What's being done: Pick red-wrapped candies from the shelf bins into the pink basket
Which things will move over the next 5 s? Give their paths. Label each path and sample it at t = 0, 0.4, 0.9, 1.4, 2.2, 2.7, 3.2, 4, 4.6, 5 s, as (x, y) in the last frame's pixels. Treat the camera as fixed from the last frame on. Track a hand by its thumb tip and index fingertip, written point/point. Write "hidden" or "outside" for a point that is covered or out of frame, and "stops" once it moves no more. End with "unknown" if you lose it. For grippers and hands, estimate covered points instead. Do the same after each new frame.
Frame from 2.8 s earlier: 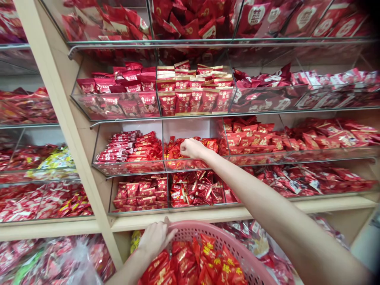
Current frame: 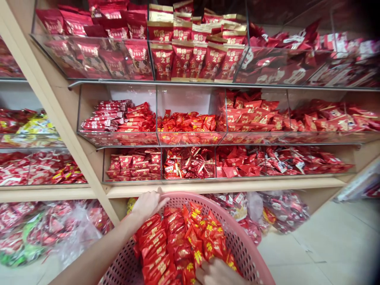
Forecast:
pink perforated plastic basket: (184, 247) (178, 237) (188, 224) (189, 224) (187, 224) (186, 226) (184, 248) (183, 257) (180, 255) (181, 246)
red candy with yellow print: hidden hidden hidden hidden hidden (169, 116) (170, 119) (209, 248) hidden hidden
right hand: outside (188, 229)/(193, 234) (171, 124)/(167, 122) (170, 124)/(168, 124) (173, 115)/(170, 120) (175, 111)/(171, 115) (181, 114)/(175, 117) (220, 259)/(225, 270) (209, 268)/(205, 266) (206, 282)/(205, 262)

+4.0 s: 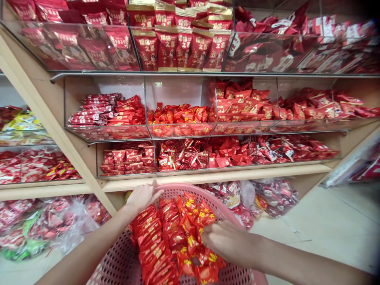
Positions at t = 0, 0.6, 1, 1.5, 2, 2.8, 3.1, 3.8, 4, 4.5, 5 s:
pink perforated plastic basket: (177, 241) (175, 240) (176, 232) (179, 217) (177, 204) (177, 203) (177, 205) (177, 206) stops
right hand: (210, 241)/(214, 250) (200, 249)/(197, 248) (197, 261)/(196, 244) (163, 132)/(164, 134) (151, 119)/(153, 120) (151, 118)/(159, 120) (155, 119)/(159, 120) (157, 116)/(160, 119) (157, 115)/(158, 117) (157, 106)/(160, 111) (162, 96)/(162, 102)

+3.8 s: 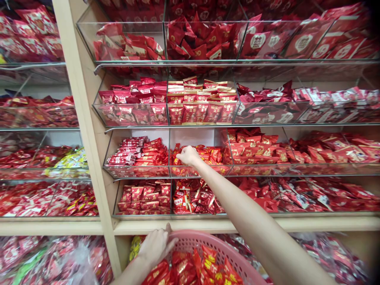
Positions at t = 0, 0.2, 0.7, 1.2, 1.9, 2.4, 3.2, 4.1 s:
pink perforated plastic basket: (196, 264) (197, 265) (199, 269) (198, 268) outside outside outside (194, 284)
red candy with yellow print: hidden hidden (178, 149) (178, 145) (217, 252) (232, 280) hidden hidden
right hand: (178, 156)/(180, 158) (178, 154)/(179, 156) (180, 149)/(182, 153) (186, 142)/(185, 146) (223, 243)/(225, 250) outside outside outside

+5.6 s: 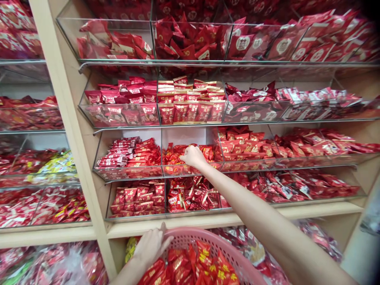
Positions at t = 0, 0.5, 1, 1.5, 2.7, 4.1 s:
pink perforated plastic basket: (191, 263) (190, 262) (191, 261) (191, 260) (189, 268) outside
red candy with yellow print: hidden hidden (188, 149) (187, 145) (199, 208) (235, 248)
right hand: (183, 157)/(184, 157) (184, 150)/(186, 156) (192, 144)/(190, 148) (193, 142)/(193, 143) (203, 206)/(202, 208) (234, 237)/(227, 241)

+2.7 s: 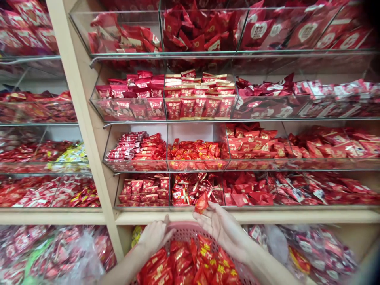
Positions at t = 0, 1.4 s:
pink perforated plastic basket: (190, 260) outside
red candy with yellow print: (202, 203) (236, 246)
right hand: (206, 202)/(205, 205) (236, 235)/(229, 238)

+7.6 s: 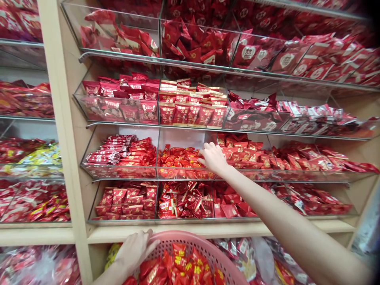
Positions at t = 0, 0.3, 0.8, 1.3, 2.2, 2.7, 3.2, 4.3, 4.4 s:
pink perforated plastic basket: (178, 264) (179, 267) (181, 271) (181, 270) (180, 265) (177, 255) (170, 252) outside outside
red candy with yellow print: hidden hidden hidden hidden (199, 154) (195, 156) (200, 198) (218, 267) (217, 263)
right hand: (197, 157)/(201, 157) (199, 158)/(202, 158) (201, 158)/(202, 158) (203, 157)/(202, 159) (200, 155)/(200, 157) (202, 154)/(202, 156) (207, 191)/(204, 193) (226, 257)/(225, 257) (225, 256)/(223, 252)

